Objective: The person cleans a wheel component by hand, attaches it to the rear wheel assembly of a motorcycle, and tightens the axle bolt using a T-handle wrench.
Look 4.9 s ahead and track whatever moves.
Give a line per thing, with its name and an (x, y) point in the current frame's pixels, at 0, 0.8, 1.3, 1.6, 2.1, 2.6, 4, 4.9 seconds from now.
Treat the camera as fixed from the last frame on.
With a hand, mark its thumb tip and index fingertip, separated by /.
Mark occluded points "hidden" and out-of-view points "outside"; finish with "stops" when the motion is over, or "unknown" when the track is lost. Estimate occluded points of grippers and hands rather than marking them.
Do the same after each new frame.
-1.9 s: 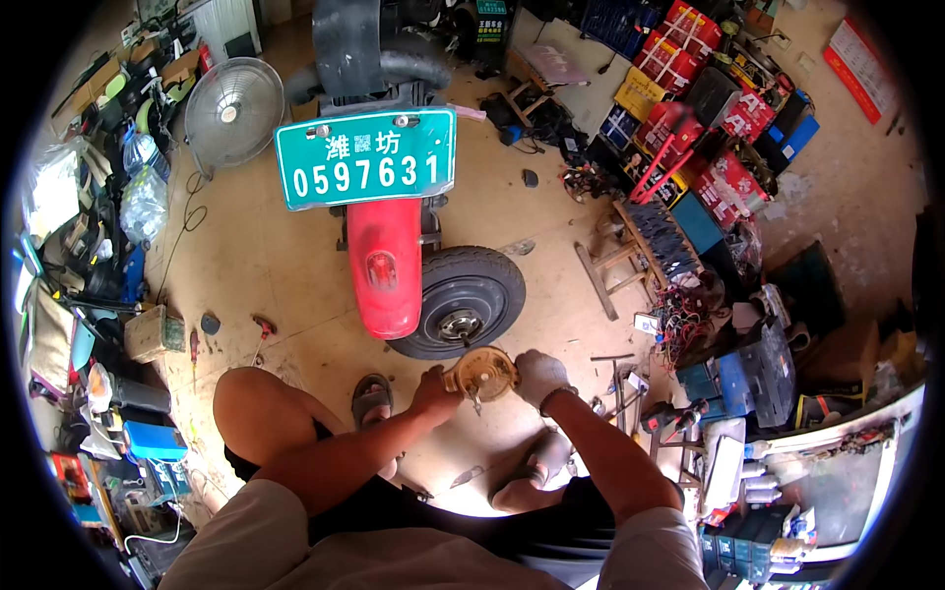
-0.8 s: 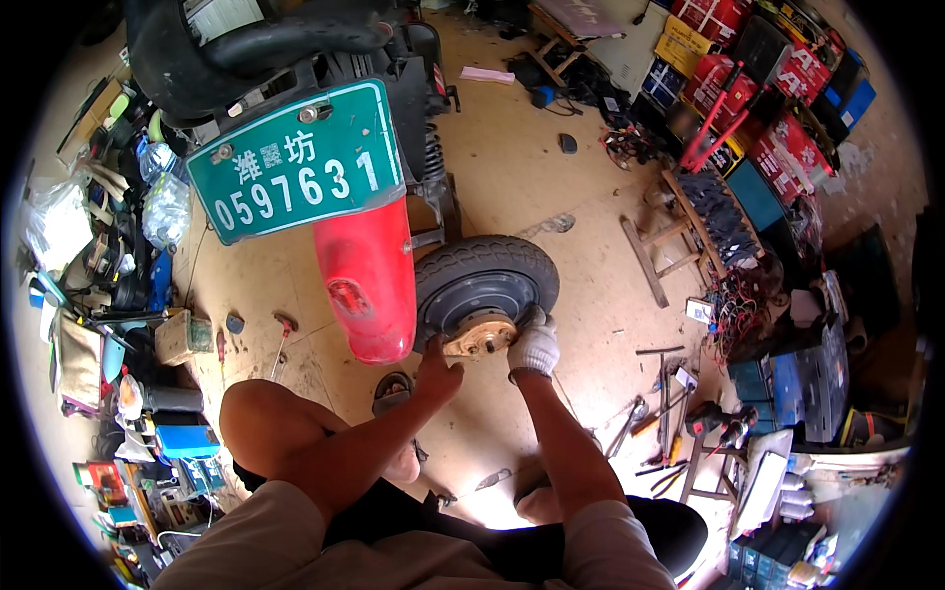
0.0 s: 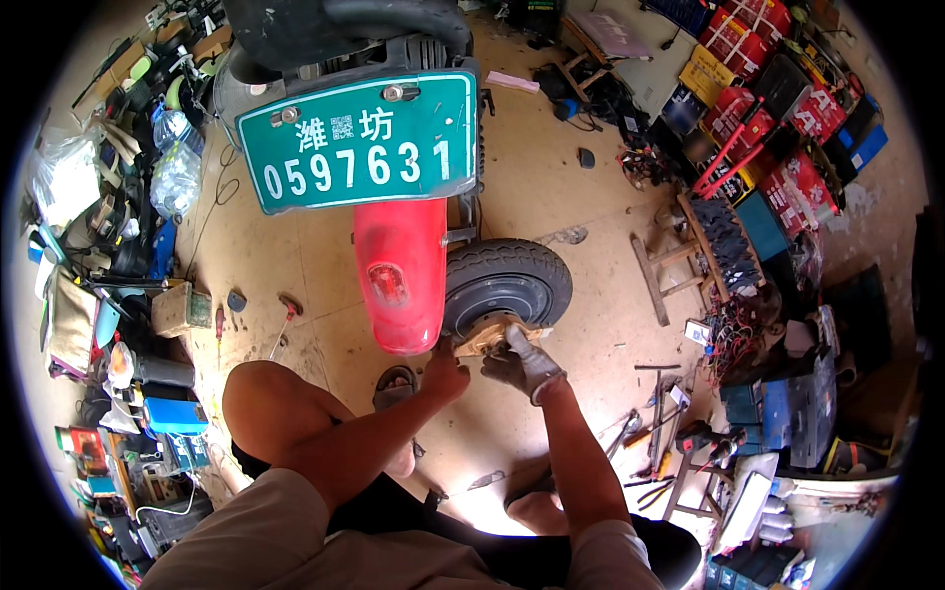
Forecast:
round tan drum brake plate: (490, 335) (489, 333) (488, 332) (486, 333) (503, 321) (490, 328) (458, 361) hidden
rear wheel with black tire: (498, 296) (498, 296) (498, 296) (498, 296) (493, 295) (497, 293) (499, 329) (469, 305)
left hand: (461, 367)/(451, 337) (463, 365)/(447, 332) (454, 361)/(445, 336) (453, 338)/(441, 305) (455, 306)/(428, 264) (457, 309)/(434, 271) (413, 374)/(411, 352) (335, 458)/(329, 454)
right hand: (516, 327)/(499, 338) (508, 310)/(499, 328) (509, 309)/(498, 330) (503, 310)/(492, 327) (472, 329)/(531, 320) (505, 306)/(494, 321) (493, 311)/(513, 279) (475, 318)/(499, 292)

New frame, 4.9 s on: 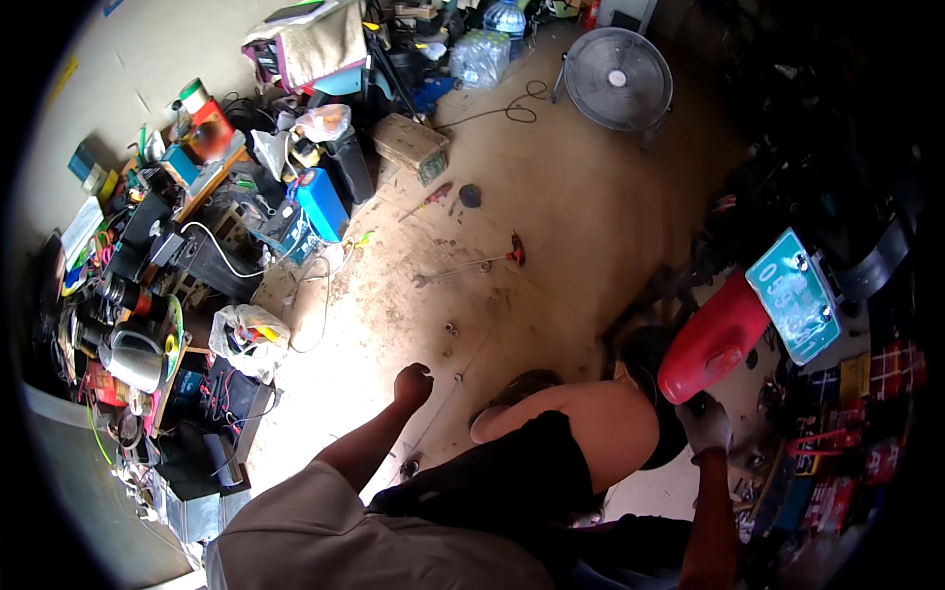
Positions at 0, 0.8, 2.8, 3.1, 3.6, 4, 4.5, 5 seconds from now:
round tan drum brake plate: hidden (622, 384) (624, 392) (626, 400) (628, 405) (630, 411) stops
rear wheel with black tire: (650, 386) (641, 390) (637, 423) (637, 422) stops
small metal axle spacer: (458, 378) (458, 378) hidden hidden (620, 287) (621, 351) (616, 372) (598, 373)
left hand: (430, 380)/(427, 371) (443, 359)/(442, 350) (459, 372)/(456, 368) (485, 303)/(484, 298) (595, 284)/(605, 265) (608, 353)/(617, 336) (603, 372)/(610, 363) (591, 367)/(599, 369)

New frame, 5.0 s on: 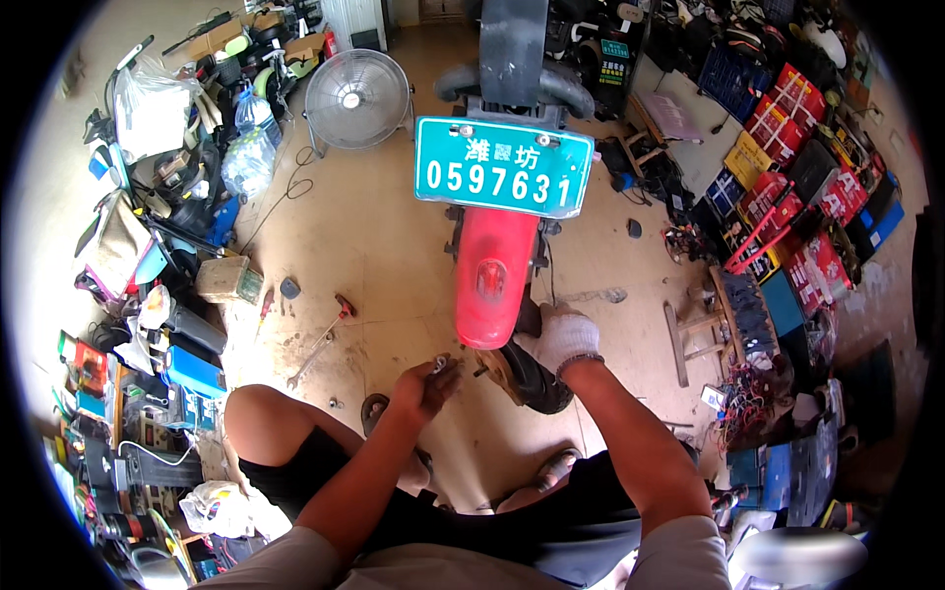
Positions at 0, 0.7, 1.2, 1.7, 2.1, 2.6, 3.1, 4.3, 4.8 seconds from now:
round tan drum brake plate: (496, 372) (504, 373) (505, 373) (504, 373) (503, 373) (504, 374) (503, 374) (485, 385) (481, 393)
rear wheel with black tire: (527, 366) (530, 362) (532, 361) (529, 363) (528, 363) (529, 363) (529, 362) (512, 367) (509, 374)
small metal axle spacer: (440, 363) (476, 377) (479, 373) (483, 371) (479, 369) (477, 369) (476, 373) hidden hidden
left hand: (434, 361)/(446, 358) (469, 381)/(475, 379) (471, 379)/(476, 377) (480, 369)/(483, 369) (469, 377)/(474, 367) (475, 372)/(478, 364) (470, 374)/(471, 376) (461, 379)/(466, 379) (456, 383)/(462, 387)
right hand: (521, 337)/(547, 319) (522, 335)/(547, 317) (524, 335)/(551, 318) (525, 334)/(552, 316) (522, 335)/(548, 318) (522, 335)/(548, 317) (522, 336)/(548, 319) (580, 309)/(579, 319) (534, 324)/(530, 334)

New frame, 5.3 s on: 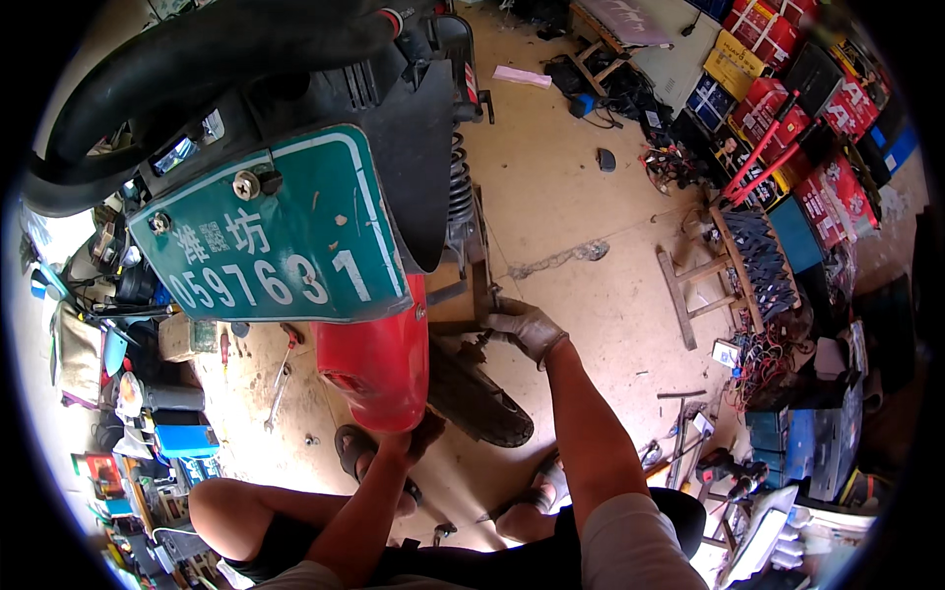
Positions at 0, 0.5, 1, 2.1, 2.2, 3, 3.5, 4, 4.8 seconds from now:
rear wheel with black tire: (472, 394) (473, 397) (474, 395) (478, 396) (478, 395) (480, 398) (486, 380) (464, 409) (447, 379)
left hand: (416, 410)/(428, 403) (417, 400)/(422, 404) (418, 402)/(423, 401) (422, 403)/(426, 400) (421, 402)/(427, 400) (421, 403)/(431, 399) (409, 367)/(416, 357) (400, 338)/(411, 335) (399, 340)/(412, 347)
right hand: (492, 313)/(485, 306) (486, 334)/(484, 339) (486, 338)/(484, 336) (487, 339)/(486, 341) (484, 339)/(485, 343) (475, 336)/(484, 346) (500, 329)/(498, 338) (487, 327)/(488, 336) (489, 352)/(489, 326)

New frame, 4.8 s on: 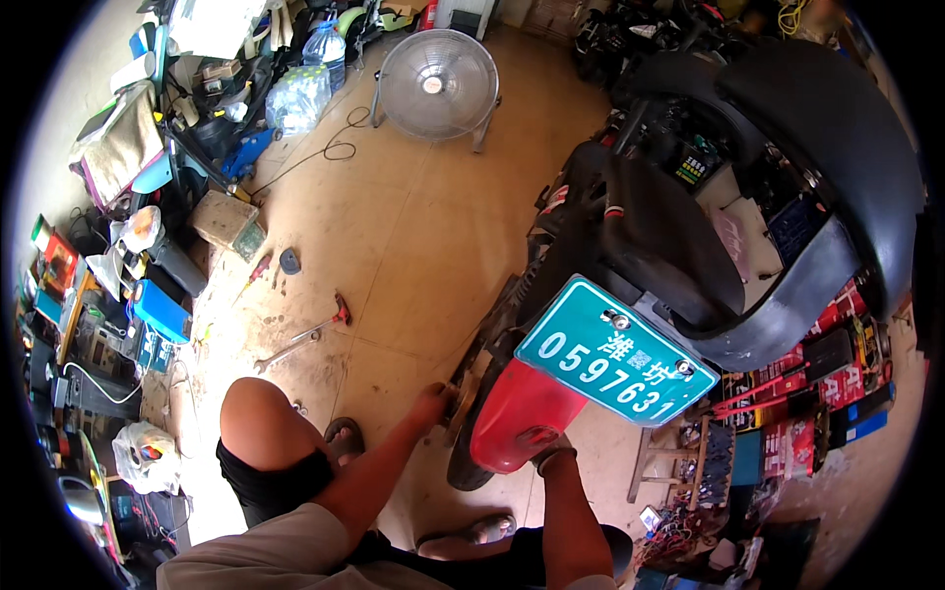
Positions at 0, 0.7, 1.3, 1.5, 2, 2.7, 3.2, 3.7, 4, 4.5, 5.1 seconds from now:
round tan drum brake plate: (462, 398) (475, 375) (479, 384) (478, 381) (484, 377) hidden hidden hidden hidden hidden hidden
rear wheel with black tire: (470, 435) (471, 411) (475, 417) (476, 414) (483, 402) (497, 396) (505, 397) (461, 417) hidden hidden hidden
left hand: (455, 386)/(457, 396) (479, 341)/(480, 351) (482, 344)/(485, 354) (478, 337)/(479, 347) (489, 339)/(490, 348) (490, 336)/(489, 343) (497, 341)/(499, 348) (478, 325)/(484, 336) (478, 321)/(486, 335) (477, 329)/(489, 335) (477, 320)/(486, 326)
right hand: (514, 433)/(520, 415) (554, 394)/(553, 381) (560, 398)/(563, 382) (559, 389)/(566, 373) (571, 394)/(565, 380) (577, 395)/(570, 381) (598, 393)/(584, 381) (549, 400)/(551, 394) (549, 393)/(550, 389) (549, 391)/(555, 383) (554, 387)/(561, 379)

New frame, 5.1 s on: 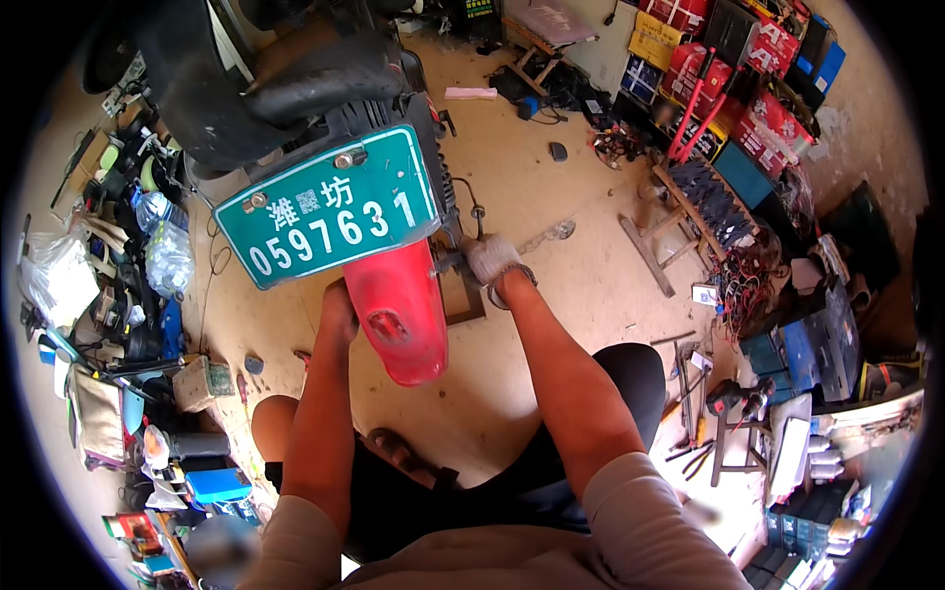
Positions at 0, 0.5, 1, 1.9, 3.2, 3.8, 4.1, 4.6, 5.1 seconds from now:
rear wheel with black tire: hidden hidden hidden hidden hidden (412, 297) (415, 273) (412, 276) hidden
left hand: (354, 276)/(369, 272) (353, 273)/(372, 268) (351, 271)/(371, 262) (415, 324)/(426, 310) (405, 322)/(422, 313) (433, 323)/(443, 304) (432, 319)/(446, 299) (422, 325)/(448, 321) (315, 326)/(324, 318)
right hand: (470, 265)/(472, 253) (466, 245)/(467, 258) (453, 268)/(457, 261) (458, 261)/(464, 261) (460, 257)/(465, 253) (462, 251)/(465, 248) (484, 249)/(491, 244) (498, 264)/(501, 259) (510, 249)/(510, 254)

